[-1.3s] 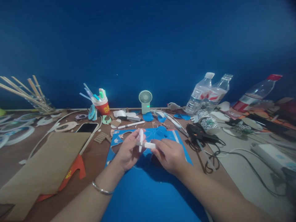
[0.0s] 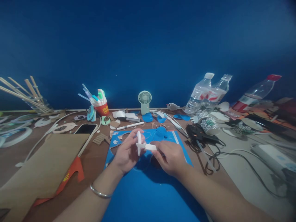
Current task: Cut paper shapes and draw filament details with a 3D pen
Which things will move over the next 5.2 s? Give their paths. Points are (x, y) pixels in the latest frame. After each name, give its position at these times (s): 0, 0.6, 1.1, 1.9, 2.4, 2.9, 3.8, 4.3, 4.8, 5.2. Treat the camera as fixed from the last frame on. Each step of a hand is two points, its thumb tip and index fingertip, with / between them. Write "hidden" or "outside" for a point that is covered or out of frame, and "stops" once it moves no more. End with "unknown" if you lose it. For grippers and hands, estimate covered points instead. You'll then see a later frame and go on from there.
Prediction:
left hand: (140, 137)/(142, 133) (140, 137)/(142, 133) (140, 138)/(143, 133) (140, 137)/(143, 134) (141, 138)/(143, 135) (142, 141)/(143, 136) (140, 140)/(142, 135) (138, 133)/(141, 136) (139, 132)/(141, 136) (140, 132)/(141, 139)

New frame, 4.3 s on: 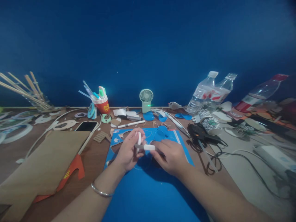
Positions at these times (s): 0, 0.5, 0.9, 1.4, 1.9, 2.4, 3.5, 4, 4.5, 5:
white teardrop-shaped foam piece: (139, 141) (139, 141) (140, 142) (139, 142) (150, 145) (154, 140) (148, 137) (149, 143) stops
white utility knife: (150, 147) (149, 148) (149, 147) (151, 145) (162, 139) (169, 135) (164, 137) (167, 139) stops
left hand: (139, 132)/(143, 134) (140, 130)/(142, 134) (141, 131)/(142, 137) (141, 130)/(142, 136) (151, 141)/(149, 136) (151, 143)/(148, 133) (152, 145)/(147, 127) (153, 151)/(150, 133) (152, 151)/(149, 132) (151, 150)/(147, 131)
right hand: (153, 151)/(151, 146) (151, 152)/(151, 146) (151, 152)/(151, 146) (154, 150)/(152, 144) (150, 146)/(155, 144) (160, 133)/(161, 137) (152, 144)/(153, 130) (154, 149)/(155, 136) (155, 148)/(156, 136) (157, 144)/(154, 134)

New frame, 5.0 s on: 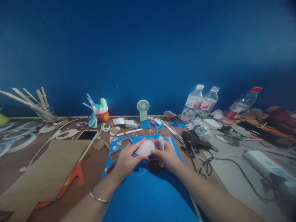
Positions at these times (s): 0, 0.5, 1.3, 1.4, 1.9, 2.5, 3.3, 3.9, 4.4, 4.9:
white teardrop-shaped foam piece: (146, 148) (146, 147) (146, 146) (147, 143) (148, 142) (146, 145) (143, 137) (138, 134) stops
white utility knife: (161, 145) (162, 144) (162, 144) (163, 143) (164, 142) (162, 143) (161, 148) (148, 142) stops
left hand: (147, 156)/(144, 138) (148, 156)/(144, 137) (147, 154)/(143, 138) (145, 150)/(142, 137) (142, 146)/(142, 139) (144, 148)/(141, 136) (136, 139)/(135, 138) (132, 138)/(130, 138) stops
right hand: (152, 150)/(150, 141) (151, 148)/(150, 139) (151, 149)/(151, 140) (152, 147)/(152, 138) (153, 145)/(154, 136) (150, 148)/(152, 139) (157, 140)/(154, 139) (152, 149)/(149, 137) (152, 150)/(147, 141) (152, 150)/(147, 141)

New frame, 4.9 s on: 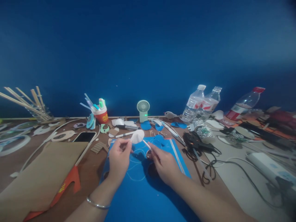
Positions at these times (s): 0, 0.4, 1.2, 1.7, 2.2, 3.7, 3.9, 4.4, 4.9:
white teardrop-shaped foam piece: (137, 137) (133, 134) (136, 136) (132, 134) (145, 152) (155, 169) (155, 169) (155, 169) (143, 154)
white utility knife: (147, 144) (146, 146) (146, 148) (150, 144) (160, 136) (158, 135) (158, 136) (158, 136) (165, 135)
left hand: (131, 142)/(130, 142) (127, 140)/(125, 141) (130, 141)/(127, 141) (125, 140)/(124, 137) (137, 146)/(141, 145) (150, 161)/(156, 161) (150, 160)/(156, 161) (150, 160)/(156, 161) (136, 149)/(139, 150)
right hand: (153, 153)/(148, 143) (152, 154)/(147, 145) (151, 154)/(146, 147) (155, 150)/(154, 142) (162, 140)/(156, 143) (159, 140)/(155, 143) (159, 139)/(157, 146) (161, 142)/(159, 146) (165, 143)/(167, 138)

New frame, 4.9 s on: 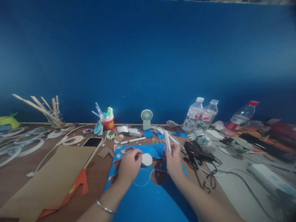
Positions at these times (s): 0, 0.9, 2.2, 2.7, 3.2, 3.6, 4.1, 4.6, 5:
white pen: (133, 141) (135, 140) (173, 156) (170, 161) (173, 163) (175, 165) (174, 166) (175, 167) (174, 168)
left hand: (140, 154)/(143, 155) (126, 143)/(124, 140) (160, 155)/(162, 158) (157, 162)/(156, 164) (158, 163)/(154, 166) (158, 167)/(154, 168) (159, 169)/(154, 170) (160, 169)/(154, 171) (158, 171)/(153, 174)
right hand: (167, 150)/(169, 146) (167, 156)/(163, 146) (161, 150)/(159, 158) (158, 155)/(154, 165) unknown

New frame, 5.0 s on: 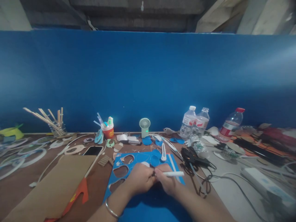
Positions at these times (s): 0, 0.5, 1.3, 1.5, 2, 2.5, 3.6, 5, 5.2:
white teardrop-shaped foam piece: (145, 164) (145, 164) (145, 164) (145, 164) (145, 164) (144, 166) (139, 153) (146, 159) (147, 155)
white pen: (171, 174) (171, 173) (170, 177) (169, 179) (173, 166) (170, 160) (162, 161) (162, 161) (164, 158)
left hand: (156, 177)/(151, 180) (156, 171)/(153, 174) (153, 171)/(153, 175) (153, 171)/(152, 176) (138, 157)/(141, 159) (142, 168)/(146, 159) (140, 156)/(140, 156) (140, 164)/(141, 163) (143, 163)/(140, 154)
right hand: (155, 169)/(163, 179) (156, 165)/(161, 177) (153, 170)/(160, 180) (153, 172)/(158, 180) (161, 159)/(163, 166) (158, 156)/(160, 164) (157, 160)/(156, 160) (153, 163)/(156, 162) (154, 160)/(159, 159)

